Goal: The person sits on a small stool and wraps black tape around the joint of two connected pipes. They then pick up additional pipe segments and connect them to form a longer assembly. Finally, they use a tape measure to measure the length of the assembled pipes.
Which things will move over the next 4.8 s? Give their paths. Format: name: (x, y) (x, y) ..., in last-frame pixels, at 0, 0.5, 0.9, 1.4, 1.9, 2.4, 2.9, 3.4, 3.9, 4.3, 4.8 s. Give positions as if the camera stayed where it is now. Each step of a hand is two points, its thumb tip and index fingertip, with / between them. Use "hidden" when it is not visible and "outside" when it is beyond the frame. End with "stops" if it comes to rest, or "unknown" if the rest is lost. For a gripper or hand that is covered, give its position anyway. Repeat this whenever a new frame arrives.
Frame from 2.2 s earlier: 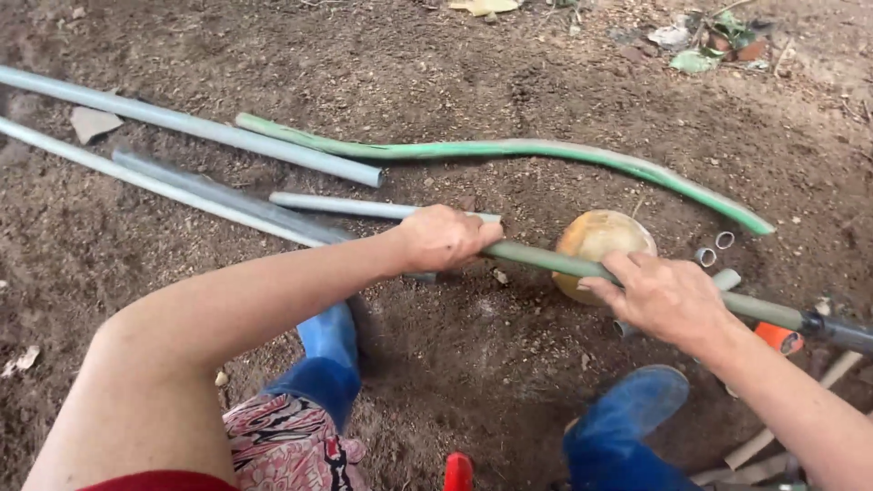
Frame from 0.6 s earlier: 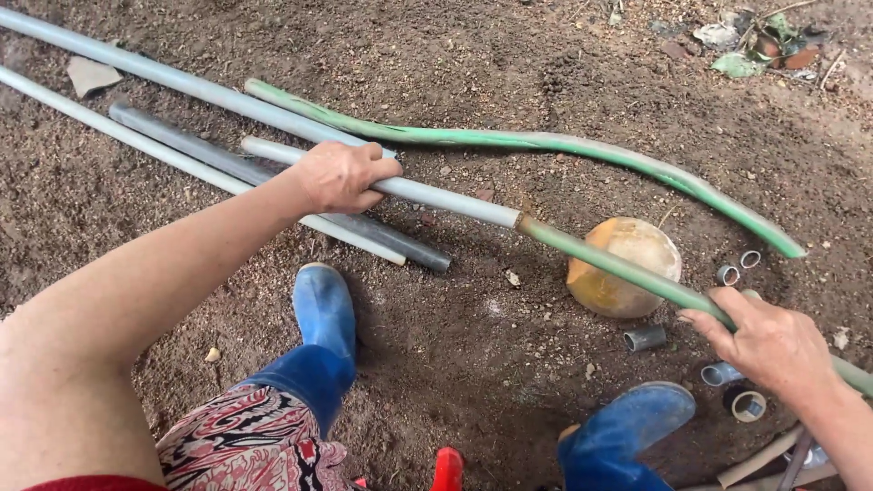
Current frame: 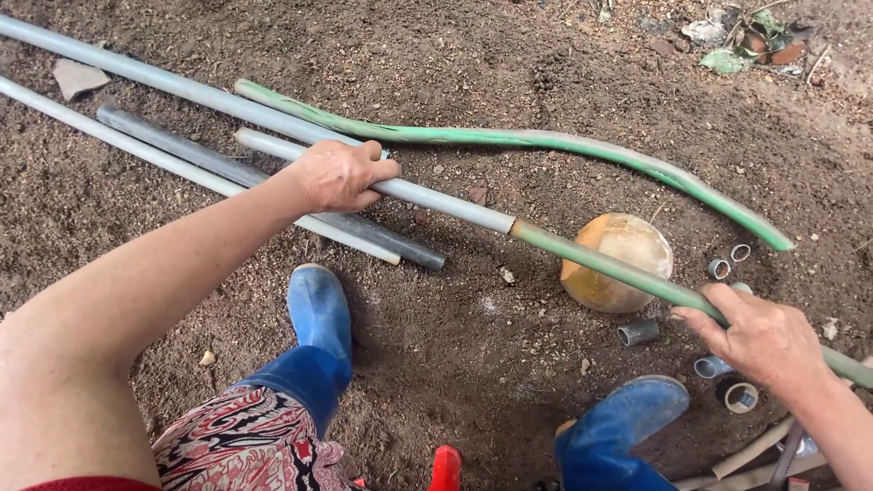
green pipe with taped dark extension: (689, 300) (686, 297) (679, 307) (692, 303) (683, 298) (684, 289) (674, 286) (693, 293) (673, 299) (670, 305) (671, 308)
short light grey pipe: (375, 180) (375, 184) (365, 186) (384, 183) (412, 191) (409, 186) (405, 204) stops
long thin pale pipe: (184, 169) (184, 169) (184, 169) (184, 169) (184, 169) (184, 169) (184, 169) (160, 158) (224, 176) (249, 169) (249, 164)
left hand: (378, 194)/(381, 174) (380, 197)/(385, 183) (377, 200)/(378, 187) (402, 207)/(409, 190) (423, 215)/(433, 197) (412, 192)/(416, 178) (341, 245)/(335, 215) (316, 223)/(311, 205) (384, 236)/(385, 212) (402, 238)/(398, 216) (404, 240)/(399, 218)
right hand: (685, 311)/(716, 306) (684, 311)/(716, 309) (679, 321)/(721, 322) (678, 314)/(722, 312) (681, 311)/(703, 284) (691, 304)/(699, 261) (664, 309)/(681, 255) (680, 314)/(696, 264) (679, 320)/(655, 276) (672, 318)/(640, 280) (671, 319)/(638, 284)

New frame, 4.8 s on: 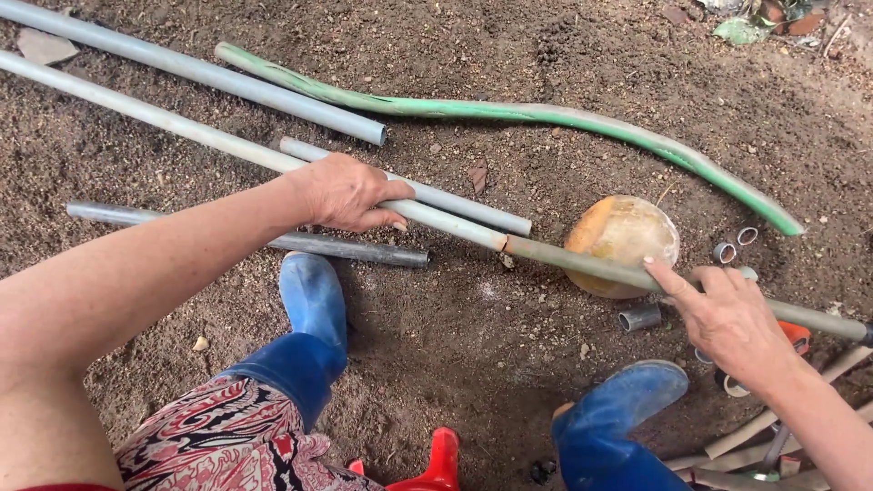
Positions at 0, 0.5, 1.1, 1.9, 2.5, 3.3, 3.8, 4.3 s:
green pipe with taped dark extension: (682, 288) (679, 289) (697, 279) (710, 289) (699, 285) (712, 290) stops
short light grey pipe: (406, 187) (406, 187) (406, 187) (369, 164) (377, 159) (392, 154) stops
dark grey pipe: (245, 235) (245, 235) (245, 235) (245, 235) (245, 235) (271, 227) (262, 159) (289, 147)
left hand: (404, 222)/(397, 198) (396, 222)/(395, 196) (384, 190)/(387, 166) (354, 168)/(346, 156) (370, 166)/(361, 145) (343, 246)/(336, 230) (381, 201)/(356, 194) (386, 186)/(376, 151)
right hand: (680, 299)/(648, 263) (669, 298)/(644, 265) (681, 290)/(660, 246) (689, 295)/(684, 247) (694, 294)/(690, 244) (690, 308)/(695, 255) stops

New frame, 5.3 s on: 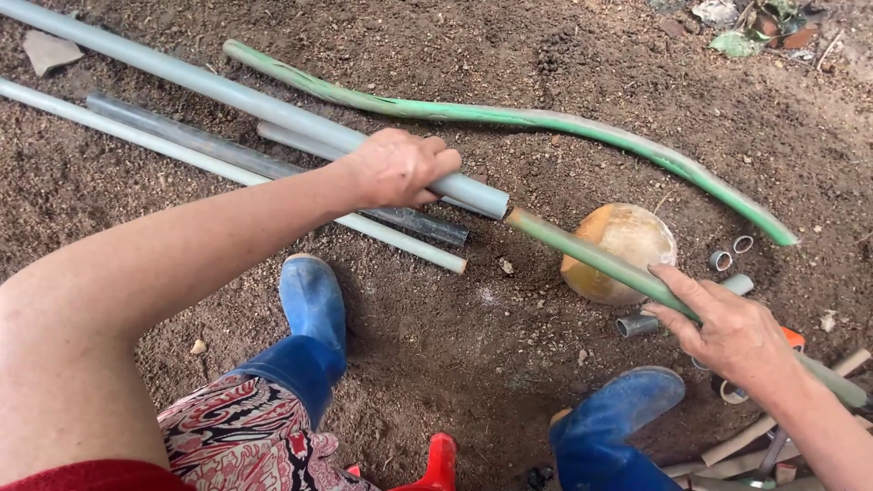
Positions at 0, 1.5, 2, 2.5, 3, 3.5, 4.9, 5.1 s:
green pipe with taped dark extension: (689, 307) (716, 314) (712, 312) (728, 293) (706, 299) (757, 296) outside outside
long wide blue-grey pipe: (245, 100) (399, 129) (436, 140) (463, 148) (453, 172) (464, 184) (708, 236) (792, 243)
left hand: (436, 193)/(432, 171) (531, 233)/(538, 220) (555, 242)/(564, 231) (507, 225)/(526, 201) (518, 250)/(535, 225) (443, 213)/(442, 191) (439, 225)/(410, 208) (505, 230)/(480, 211)
right hand: (655, 312)/(659, 267) (639, 288)/(638, 248) (620, 287)/(623, 242) (667, 277)/(661, 233) (607, 281)/(600, 230) (681, 281)/(672, 238) (823, 269)/(820, 244) (770, 247)/(751, 225)

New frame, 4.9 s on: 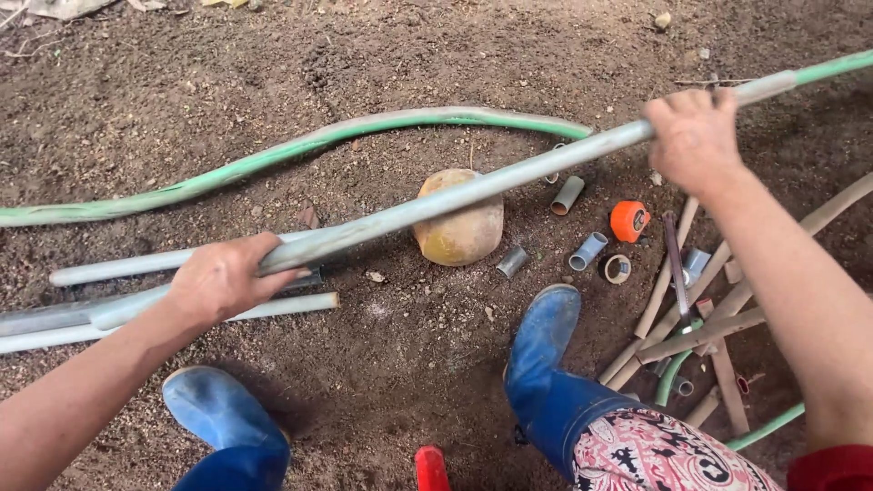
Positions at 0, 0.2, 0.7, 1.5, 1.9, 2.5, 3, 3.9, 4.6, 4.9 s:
green pipe with taped dark extension: (835, 67) (866, 55) hidden hidden hidden hidden hidden hidden hidden hidden
long thin pale pipe: (89, 331) (89, 331) (89, 331) (89, 331) (89, 331) (89, 331) (37, 313) outside outside outside
long wide blue-grey pipe: (450, 199) (502, 176) (591, 175) (616, 135) (598, 142) (557, 171) (555, 169) (565, 185) stops
left hand: (302, 269)/(267, 268) (362, 245)/(330, 238) (457, 238)/(433, 230) (288, 190)/(277, 183) (226, 241)/(208, 219) (278, 274)/(268, 257) (252, 278)/(249, 271) (179, 305)/(182, 272) (191, 305)/(193, 261) (248, 284)/(242, 259)
right hand: (656, 137)/(643, 117) (601, 141)/(577, 130) (667, 160)/(651, 160) (640, 157)/(634, 115) (562, 168)/(565, 132) (518, 197)/(502, 162) (515, 193)/(500, 163) (502, 211)/(486, 185) (498, 210)/(479, 185) (495, 210)/(477, 187)

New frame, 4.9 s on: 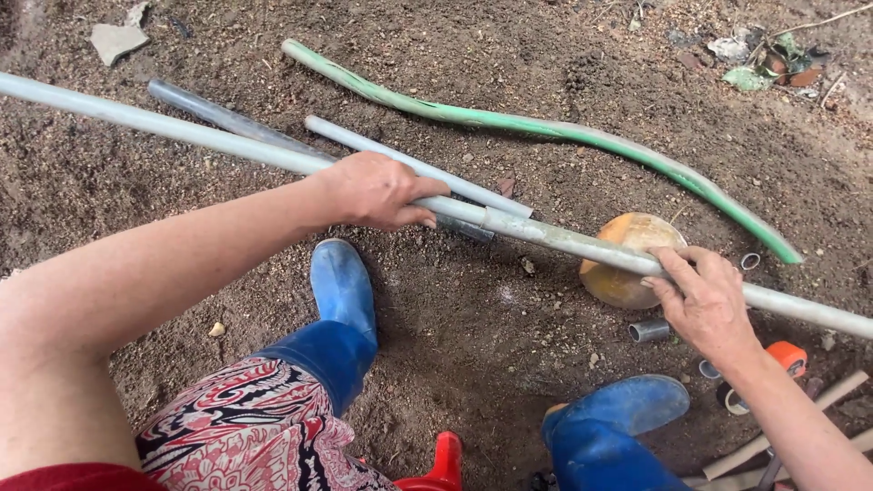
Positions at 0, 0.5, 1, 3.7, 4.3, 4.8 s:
long thin pale pipe: (225, 142) (350, 159) (367, 198) (457, 183) (554, 236) (560, 220)
long wide blue-grey pipe: (750, 295) (750, 290) (761, 305) hidden outside outside
left hand: (435, 217)/(432, 195) (477, 221)/(486, 200) (494, 243)/(501, 226) (506, 201)/(523, 190) (365, 207)/(396, 179) (486, 210)/(491, 194)
right hand: (654, 280)/(651, 251) (634, 279)/(648, 241) (730, 302)/(715, 291) unknown

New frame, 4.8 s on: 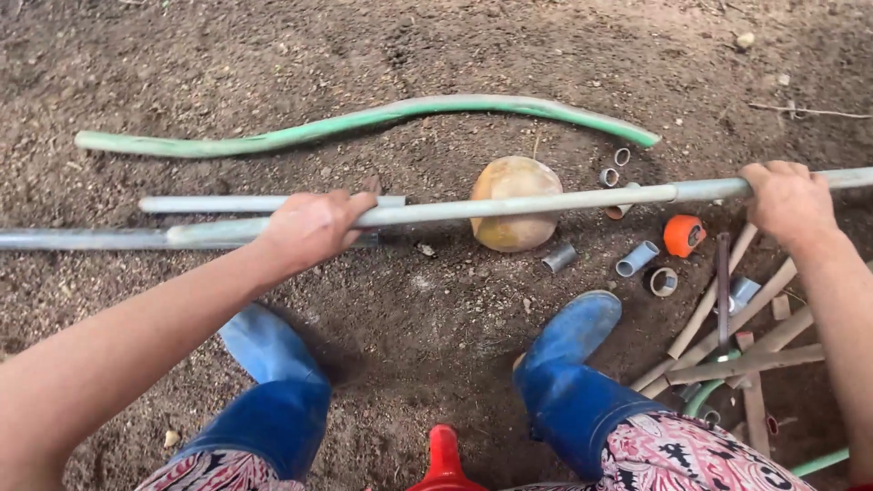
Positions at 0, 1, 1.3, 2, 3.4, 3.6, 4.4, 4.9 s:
long thin pale pipe: (423, 211) (435, 197) (462, 196) (483, 176) (466, 187) (465, 185) (469, 189) (475, 186)
dark grey pipe: (150, 239) (150, 239) (150, 239) (150, 239) outside outside outside outside
long wide blue-grey pipe: (818, 180) (723, 178) (712, 179) (693, 175) (644, 184) (647, 180) (651, 183) (654, 182)
left hand: (363, 224)/(361, 207) (353, 221)/(359, 197) (353, 239)/(353, 198) (191, 229)/(170, 223) outside (27, 268)/(24, 263) (26, 265)/(20, 253) (35, 254)/(31, 252)
right hand: (756, 203)/(749, 184) (746, 204)/(735, 176) (716, 205)/(704, 151) (670, 188)/(664, 149) (647, 201)/(632, 168) (648, 196)/(634, 165) (653, 191)/(636, 166) (657, 189)/(640, 166)

